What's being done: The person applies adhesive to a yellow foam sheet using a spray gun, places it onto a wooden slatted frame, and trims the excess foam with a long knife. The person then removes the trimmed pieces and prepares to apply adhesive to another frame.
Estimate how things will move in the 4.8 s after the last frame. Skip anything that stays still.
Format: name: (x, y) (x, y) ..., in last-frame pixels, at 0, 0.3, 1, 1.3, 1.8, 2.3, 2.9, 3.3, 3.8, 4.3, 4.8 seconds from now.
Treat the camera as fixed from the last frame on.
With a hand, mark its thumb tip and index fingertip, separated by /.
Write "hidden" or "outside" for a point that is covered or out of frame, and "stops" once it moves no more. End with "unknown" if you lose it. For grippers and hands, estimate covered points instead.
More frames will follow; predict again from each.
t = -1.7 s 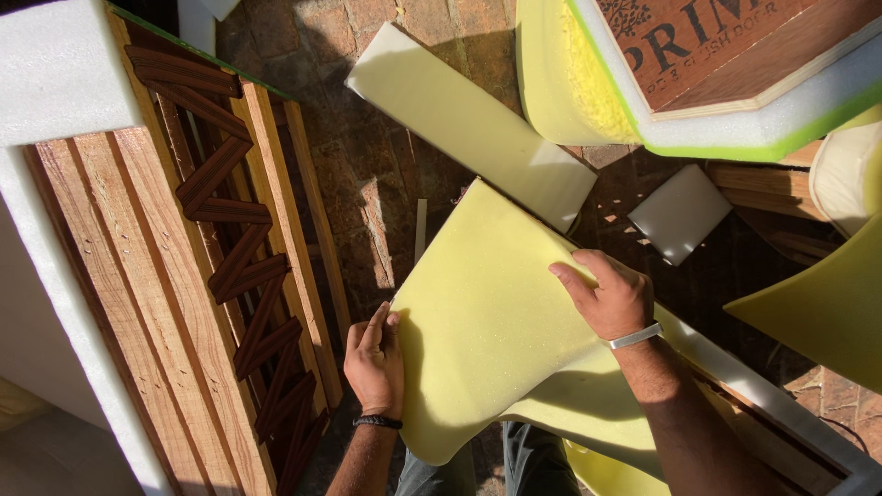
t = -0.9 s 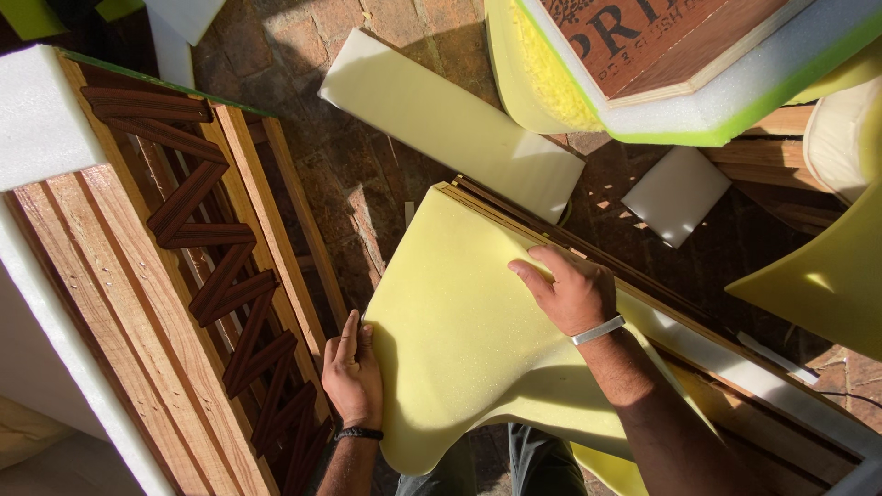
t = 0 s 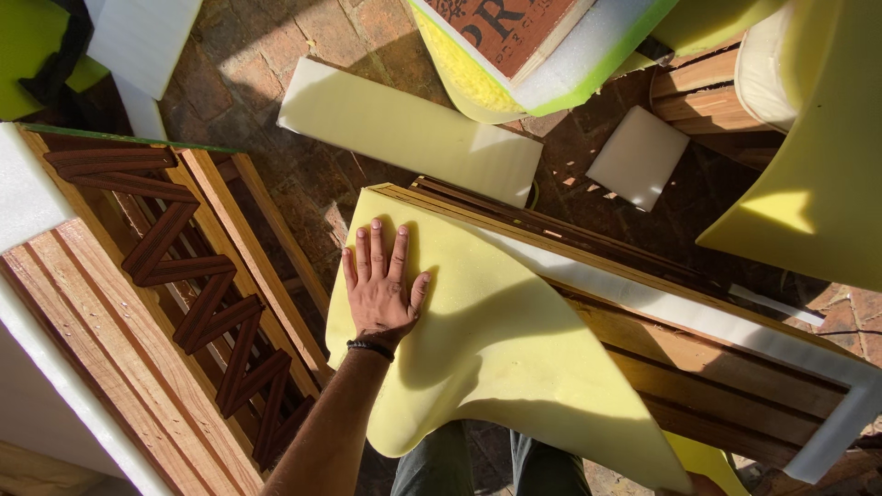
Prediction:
long yellow foam sheet: (517, 358) (575, 384) (602, 404) (616, 411) (618, 418) (643, 416) (596, 362) (631, 367) (608, 368) (772, 393) (741, 355)
left hand: (426, 271)/(401, 226) (430, 274)/(402, 227) (453, 276)/(409, 227) (493, 276)/(456, 227) (557, 299)/(537, 245) (628, 314)/(634, 260) (662, 296)/(675, 243) (667, 287)/(676, 233) (642, 288)/(641, 234) (682, 284)/(655, 235) (738, 283)/(697, 239)
right hand: (671, 481)/(678, 451) (763, 471)/(768, 452) (809, 468)/(804, 464) (820, 458)/(814, 461) (810, 430)/(836, 409) (819, 410)/(836, 384) outside outside outside outside outside

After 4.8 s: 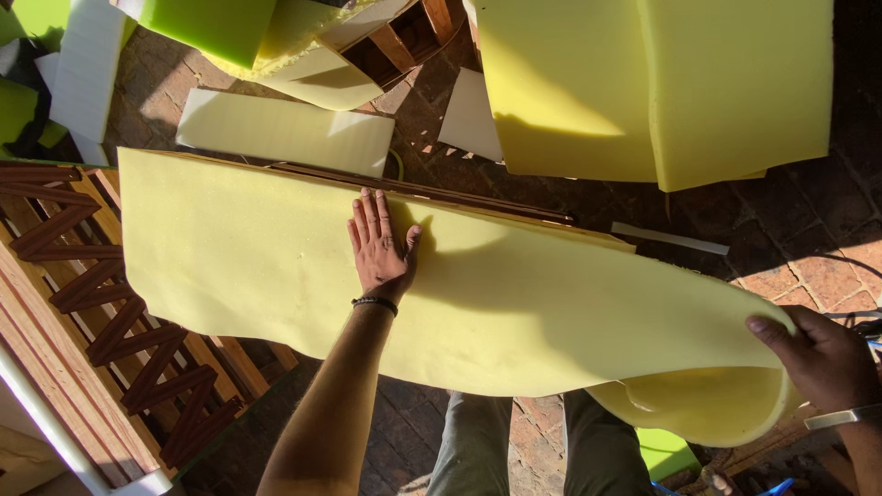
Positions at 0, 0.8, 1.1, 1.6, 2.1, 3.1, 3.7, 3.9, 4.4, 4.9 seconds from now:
long yellow foam sheet: (441, 289) (452, 275) (441, 269) (436, 272) (422, 283) (423, 267) (401, 274) (404, 269) (440, 278) (394, 280)
left hand: (415, 225)/(374, 191) (453, 210)/(417, 179) (503, 223)/(474, 184) (590, 257)/(574, 207) (644, 260)/(639, 211) (629, 358)/(634, 319) (530, 241)/(509, 199) (511, 236)/(497, 191) (400, 220)/(367, 179) (302, 231)/(274, 194)
right hand: (755, 325)/(762, 330) (730, 308)/(730, 305) (730, 313)/(734, 318) (726, 313)/(734, 318) (750, 370)/(721, 334) (592, 328)/(586, 274) (559, 280)/(586, 222) (556, 276)/(585, 220) (562, 285)/(596, 229) (374, 264)/(388, 207)

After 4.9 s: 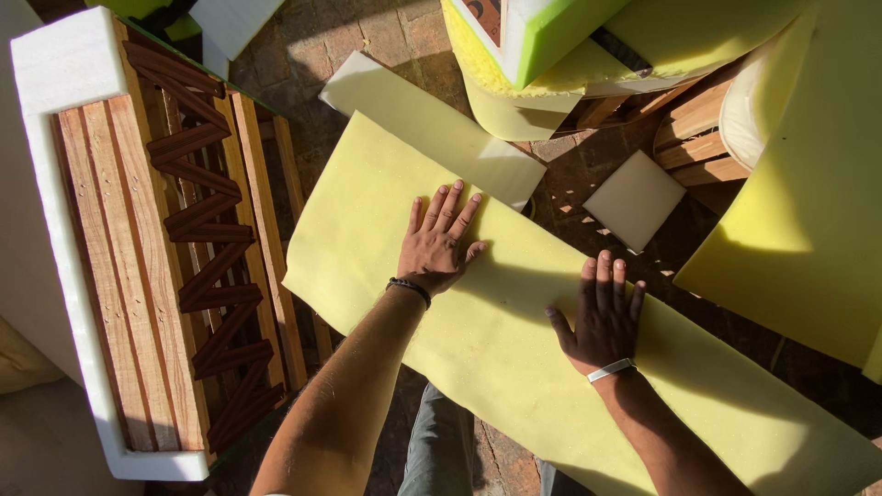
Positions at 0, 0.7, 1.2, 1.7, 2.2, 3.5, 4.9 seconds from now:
long yellow foam sheet: (551, 331) (525, 320) (550, 333) (486, 318) (496, 277) (548, 266) (548, 266)
left hand: (486, 244)/(478, 195) (357, 225)/(331, 199) (355, 238)/(334, 207) (386, 266)/(348, 223) (576, 357)/(581, 303) outside outside
right hand: (552, 310)/(593, 261) (391, 184)/(401, 133) (374, 300)/(371, 280) (603, 340)/(662, 321) (634, 442)/(693, 439) outside outside

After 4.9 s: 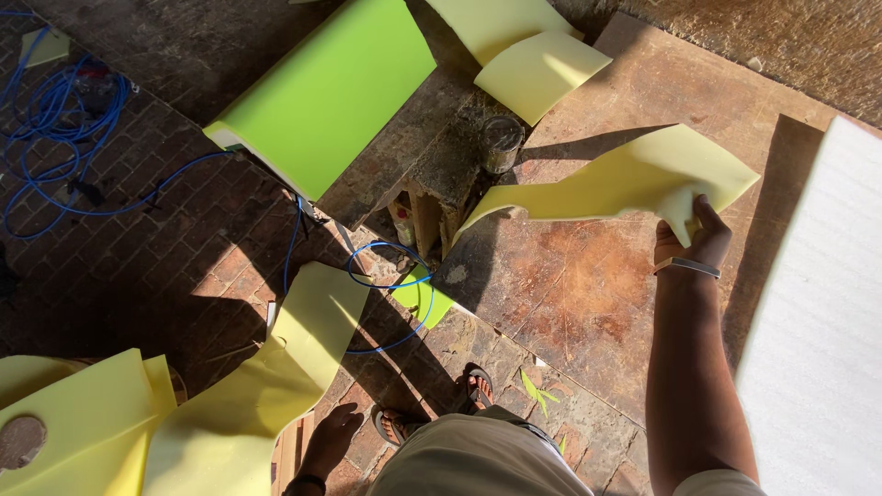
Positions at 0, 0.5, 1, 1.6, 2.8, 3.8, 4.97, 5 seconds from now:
short yellow foam piece: (620, 179) (639, 237) (502, 273) hidden hidden hidden hidden hidden
long metal knife: outside outside outside outside outside outside (138, 485) (136, 483)
left hand: (361, 416)/(356, 406) (367, 414)/(360, 405) (343, 461)/(339, 449) outside outside outside outside outside
right hand: (700, 199)/(694, 192) (797, 244)/(779, 231) (416, 339)/(412, 345) (283, 420)/(286, 424) outside outside (241, 452)/(248, 448) (239, 451)/(246, 447)

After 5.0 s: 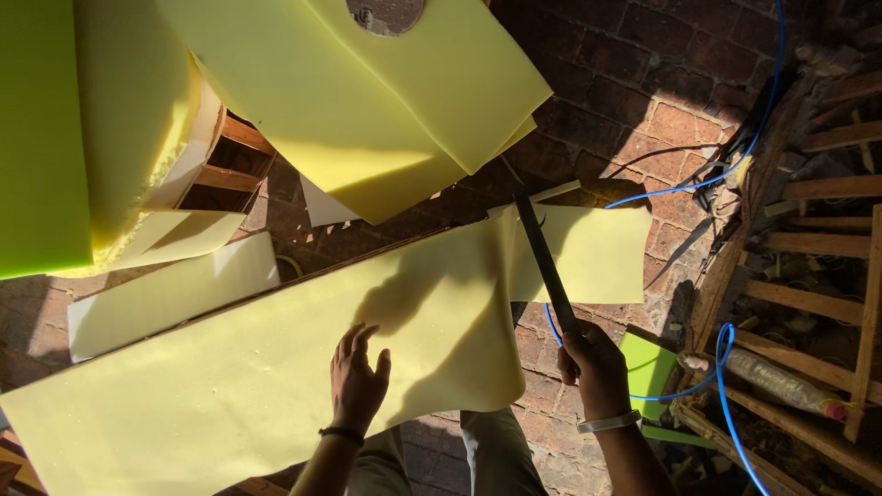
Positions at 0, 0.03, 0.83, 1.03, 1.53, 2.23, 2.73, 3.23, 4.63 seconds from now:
long yellow foam sheet: (283, 372) (283, 372) (283, 372) (283, 372) (304, 386) (304, 396) (304, 386) (296, 361) (288, 334)
long metal knife: (547, 273) (549, 272) (529, 252) (516, 262) (523, 261) (519, 266) (530, 283) (529, 276) (526, 330)
left hand: (385, 356)/(373, 328) (401, 347)/(390, 319) (457, 203)/(455, 192) (502, 210)/(499, 202) (509, 252)/(515, 239) (520, 248)/(525, 231) (522, 246)/(523, 211) (520, 245)/(517, 191) (560, 257)/(547, 195)
right hand: (570, 339)/(562, 333) (570, 335)/(562, 328) (555, 328)/(559, 303) (541, 332)/(543, 307) (545, 323)/(542, 299) (540, 314)/(539, 302) (546, 332)/(546, 322) (532, 316)/(537, 316) (539, 370)/(544, 368)

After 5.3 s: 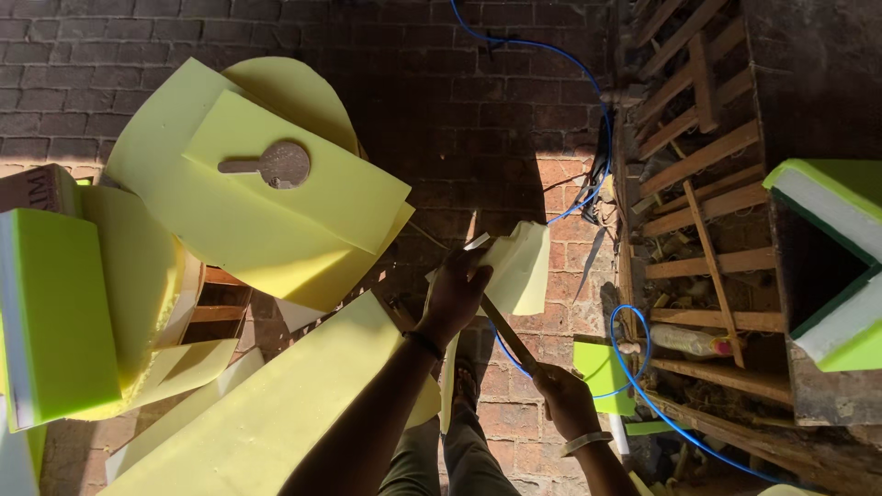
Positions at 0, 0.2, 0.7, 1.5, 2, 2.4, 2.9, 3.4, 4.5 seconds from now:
torn yellow foam offcut: (499, 276) (476, 266) outside outside hidden hidden hidden hidden hidden
long metal knife: (506, 335) (531, 295) outside (637, 158) (353, 429) outside outside outside outside
left hand: (487, 270)/(489, 253) (518, 276)/(536, 259) (741, 253)/(764, 230) (489, 405)/(474, 386) outside outside outside outside outside
right hand: (535, 373)/(533, 369) (549, 315)/(540, 308) outside (657, 230)/(652, 222) (421, 455)/(399, 445) outside outside outside outside

